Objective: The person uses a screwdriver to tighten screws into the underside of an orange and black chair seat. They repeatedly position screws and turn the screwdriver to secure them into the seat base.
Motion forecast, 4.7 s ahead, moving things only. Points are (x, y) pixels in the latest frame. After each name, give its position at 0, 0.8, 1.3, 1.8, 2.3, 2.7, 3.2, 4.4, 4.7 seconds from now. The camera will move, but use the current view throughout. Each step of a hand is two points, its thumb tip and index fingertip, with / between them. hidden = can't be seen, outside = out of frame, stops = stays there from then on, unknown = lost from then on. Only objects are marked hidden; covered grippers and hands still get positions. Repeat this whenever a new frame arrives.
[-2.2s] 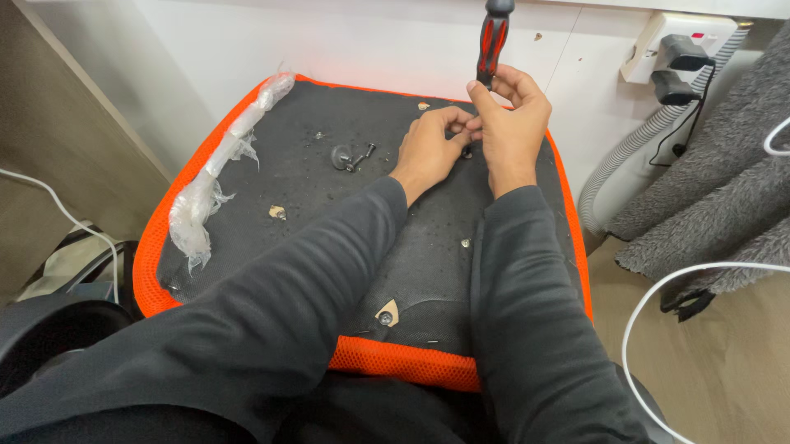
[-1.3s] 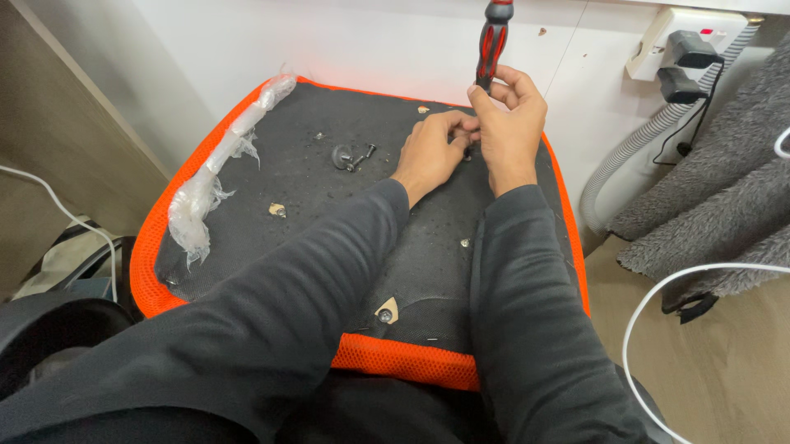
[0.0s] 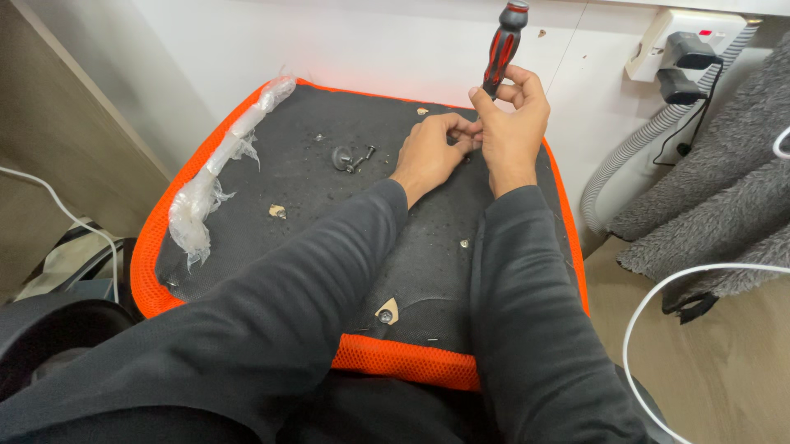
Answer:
red and black screwdriver: (500, 59) (496, 61) (500, 61) (490, 58) (500, 57) (498, 59) (510, 60) (479, 81) (485, 86)
left hand: (468, 142)/(471, 134) (464, 142)/(470, 136) (468, 140)/(472, 136) (465, 138)/(474, 132) (465, 139)/(469, 139) (463, 151)/(468, 138) (431, 156)/(438, 128) (391, 121)/(388, 126) (398, 117)/(399, 122)
right hand: (476, 90)/(500, 67) (474, 92)/(498, 66) (472, 92)/(498, 71) (468, 91)/(487, 71) (479, 86)/(494, 68) (471, 89)/(497, 71) (476, 85)/(508, 69) (435, 86)/(444, 81) (440, 85)/(441, 89)

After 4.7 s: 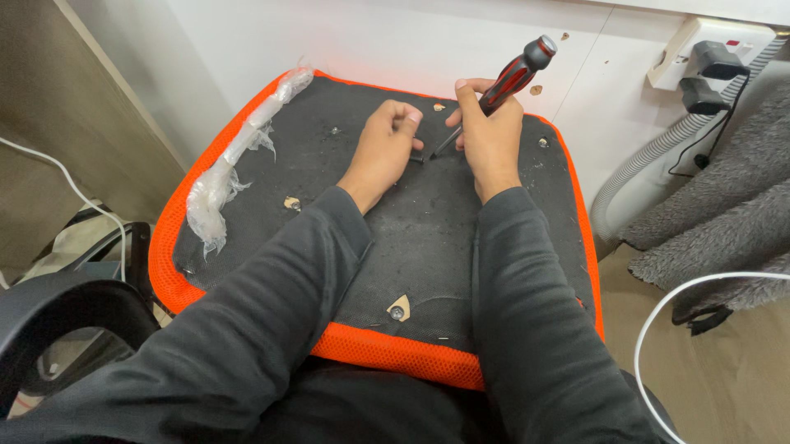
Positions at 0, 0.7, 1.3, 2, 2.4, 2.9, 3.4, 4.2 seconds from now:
red and black screwdriver: (506, 85) (532, 95) (524, 87) (569, 87) (579, 87) (585, 115) (601, 142) (571, 106)
orange and black chair seat: (379, 218) (379, 218) (379, 218) (379, 218) (379, 218) (379, 218) (371, 218) (359, 211)
black screw: hidden hidden (354, 108) (484, 138) hidden hidden hidden hidden
left hand: (416, 115)/(416, 119) (312, 93)/(319, 96) (361, 112)/(360, 98) (490, 146)/(495, 132) (495, 161)/(495, 159) (500, 164)/(489, 178) (498, 168)/(486, 178) (468, 138)/(455, 151)
right hand: (460, 83)/(461, 87) (499, 75)/(487, 99) (483, 80)/(482, 93) (533, 85)/(520, 106) (538, 89)/(527, 101) (549, 122)/(528, 138) (565, 150)/(544, 172) (540, 115)/(515, 134)

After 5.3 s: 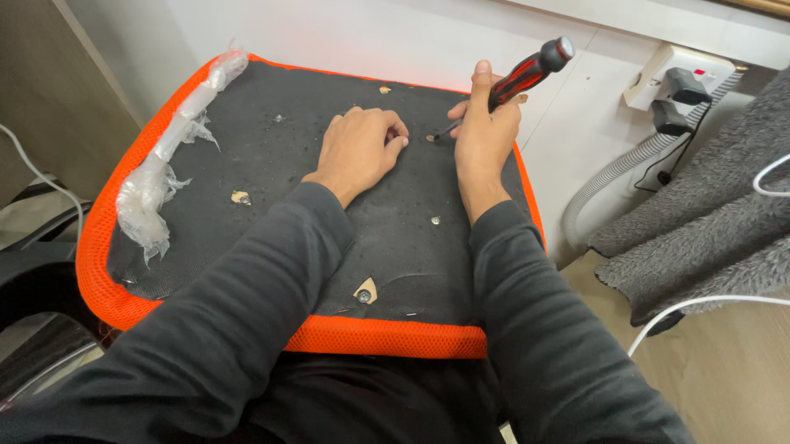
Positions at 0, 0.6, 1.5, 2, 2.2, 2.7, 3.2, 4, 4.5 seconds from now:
red and black screwdriver: (515, 83) (497, 77) (497, 61) (493, 59) (488, 64) (486, 62) (466, 53) (471, 56) (465, 49)
left hand: (403, 142)/(401, 140) (397, 143)/(400, 136) (441, 134)/(449, 124) (442, 137)/(444, 131) (441, 137)/(441, 131) (438, 138)/(438, 131) (438, 131)/(445, 124) (438, 132)/(435, 131) (429, 130)/(434, 125)
right hand: (485, 59)/(472, 80) (466, 63)/(457, 83) (460, 77)/(477, 80) (470, 75)/(462, 77) (458, 78)/(459, 77) (451, 82)/(463, 78) (449, 82)/(462, 82) (447, 87)/(462, 83) (461, 84)/(461, 84)

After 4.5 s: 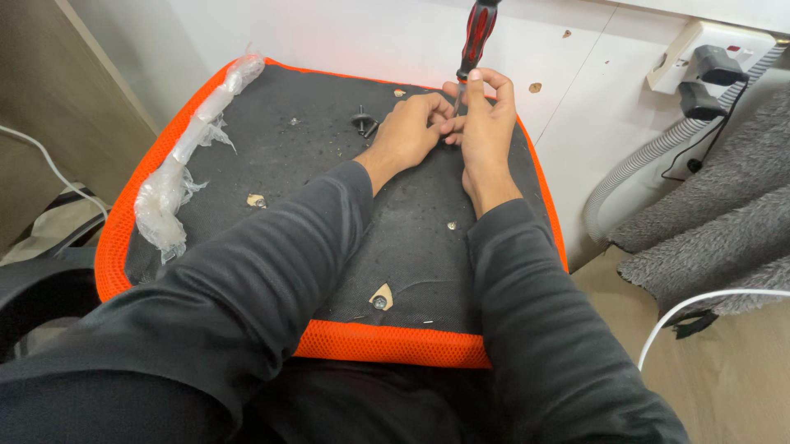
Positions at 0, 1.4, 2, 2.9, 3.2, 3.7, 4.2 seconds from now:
red and black screwdriver: (476, 39) (485, 38) (487, 38) (490, 51) (507, 53) (563, 85) (566, 98)
left hand: (443, 125)/(448, 119) (443, 127)/(451, 123) (441, 127)/(452, 119) (441, 129)/(445, 128) (447, 131)/(449, 124) (441, 143)/(446, 133) (448, 145)/(441, 133)
right hand: (473, 75)/(474, 75) (465, 77)/(479, 72) (459, 77)/(479, 69) (459, 73)/(482, 61) (477, 69)/(477, 65) (528, 80)/(530, 76) (528, 98)/(548, 91)

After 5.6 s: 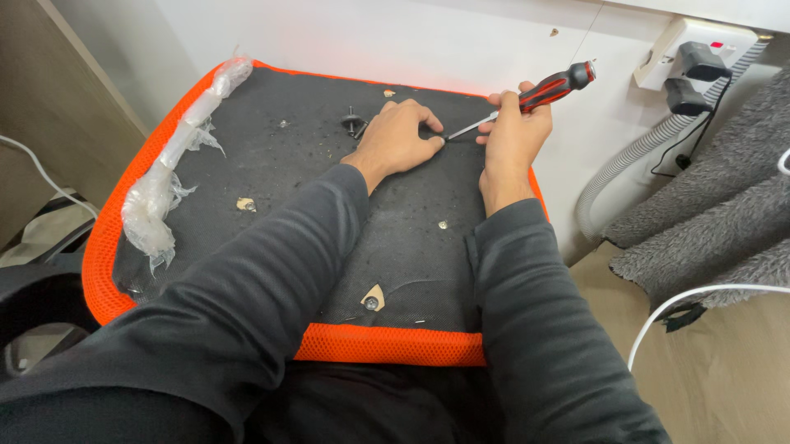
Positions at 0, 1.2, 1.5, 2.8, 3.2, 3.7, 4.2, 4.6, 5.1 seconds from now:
red and black screwdriver: (546, 91) (517, 70) (510, 66) (478, 35) (467, 36) (459, 36) (450, 37) (448, 37) (500, 41)
right hand: (509, 97)/(522, 84) (483, 73)/(514, 54) (475, 70)/(494, 62) (457, 76)/(476, 59) (443, 72)/(455, 66) (441, 73)/(459, 71) (442, 73)/(454, 70) (435, 72)/(447, 67) (480, 68)/(497, 67)

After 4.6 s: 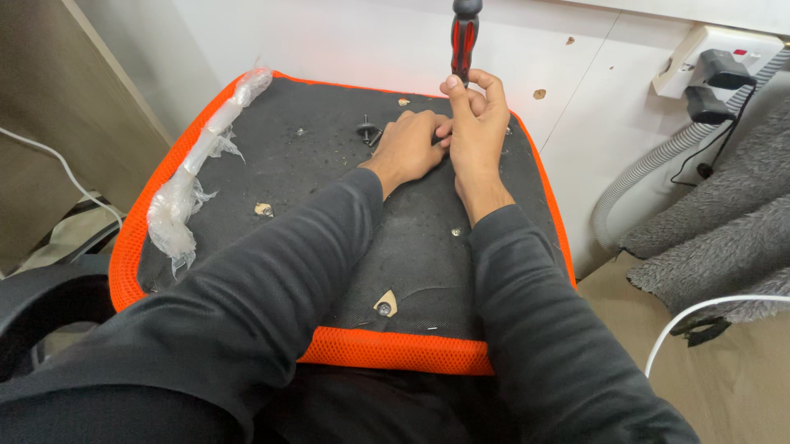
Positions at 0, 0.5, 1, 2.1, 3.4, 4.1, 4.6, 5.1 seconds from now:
red and black screwdriver: (463, 46) (515, 50) (521, 62) (503, 84) (492, 86) (493, 85) stops
left hand: (450, 142)/(446, 141) (455, 150)/(452, 142) (457, 153)/(447, 148) (461, 151)/(453, 140) stops
right hand: (450, 80)/(462, 75) (495, 76)/(512, 75) (495, 83)/(500, 87) (492, 104)/(501, 106) (483, 110)/(494, 109) stops

